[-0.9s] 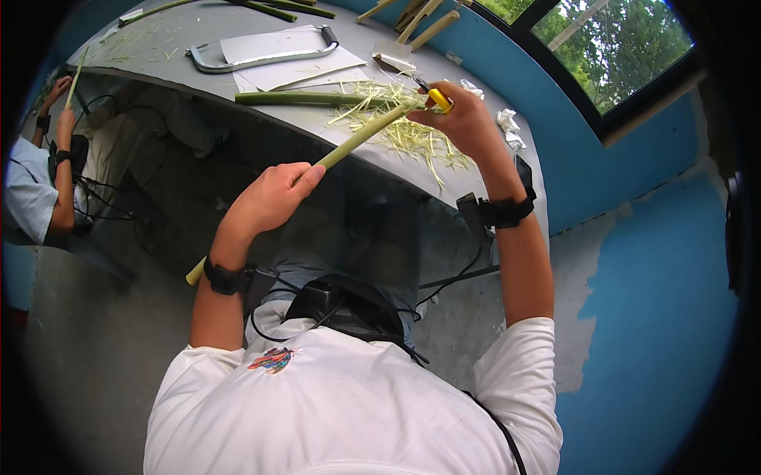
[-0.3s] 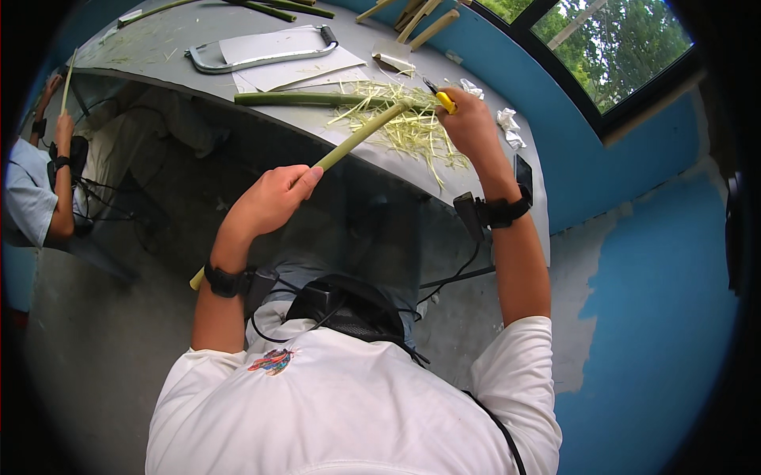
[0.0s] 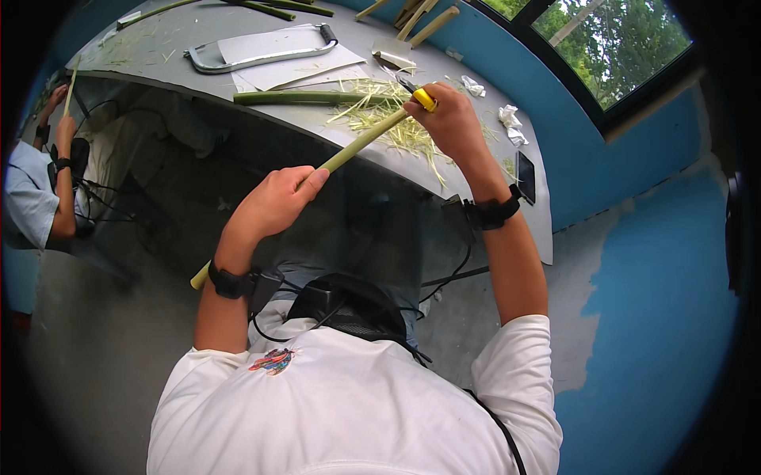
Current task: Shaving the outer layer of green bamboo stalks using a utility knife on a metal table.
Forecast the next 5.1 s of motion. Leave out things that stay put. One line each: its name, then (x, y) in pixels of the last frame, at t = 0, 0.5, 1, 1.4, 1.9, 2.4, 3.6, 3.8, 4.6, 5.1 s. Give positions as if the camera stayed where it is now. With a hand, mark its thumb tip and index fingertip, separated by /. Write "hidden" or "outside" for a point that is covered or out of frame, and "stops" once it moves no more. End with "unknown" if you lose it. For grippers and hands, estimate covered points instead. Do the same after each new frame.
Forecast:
pale green shaved bamboo stalk: (327, 167) (325, 171) (326, 172) (335, 173) (337, 174) (338, 176) (339, 177) (331, 179) stops
yellow and black utility knife: (421, 97) (425, 98) (471, 113) (467, 125) (483, 140) (471, 127) (452, 133) (469, 145) (430, 130) (465, 99)
left hand: (327, 173)/(304, 195) (324, 178)/(302, 197) (326, 178)/(303, 197) (335, 179)/(312, 199) (338, 180)/(314, 197) (339, 182)/(315, 200) (344, 181)/(320, 200) (334, 183)/(311, 204) stops
right hand: (403, 108)/(417, 98) (409, 106)/(420, 103) (449, 116)/(465, 123) (479, 89)/(454, 114) (474, 90)/(463, 117) (453, 115)/(456, 119) (443, 140)/(466, 151) (456, 144)/(474, 160) (413, 132)/(442, 137) (444, 104)/(474, 115)

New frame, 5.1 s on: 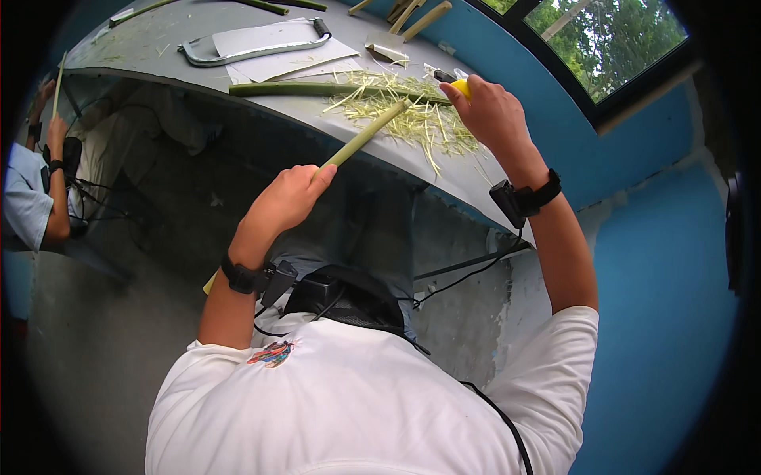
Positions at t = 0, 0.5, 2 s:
pale green shaved bamboo stalk: (327, 166) (325, 168) (320, 184)
yellow and black utility knife: (460, 87) (423, 128) (474, 116)
left hand: (334, 166)/(312, 192) (335, 167)/(307, 192) (320, 188)/(297, 217)
right hand: (440, 91)/(469, 102) (406, 130)/(432, 148) (458, 111)/(481, 128)

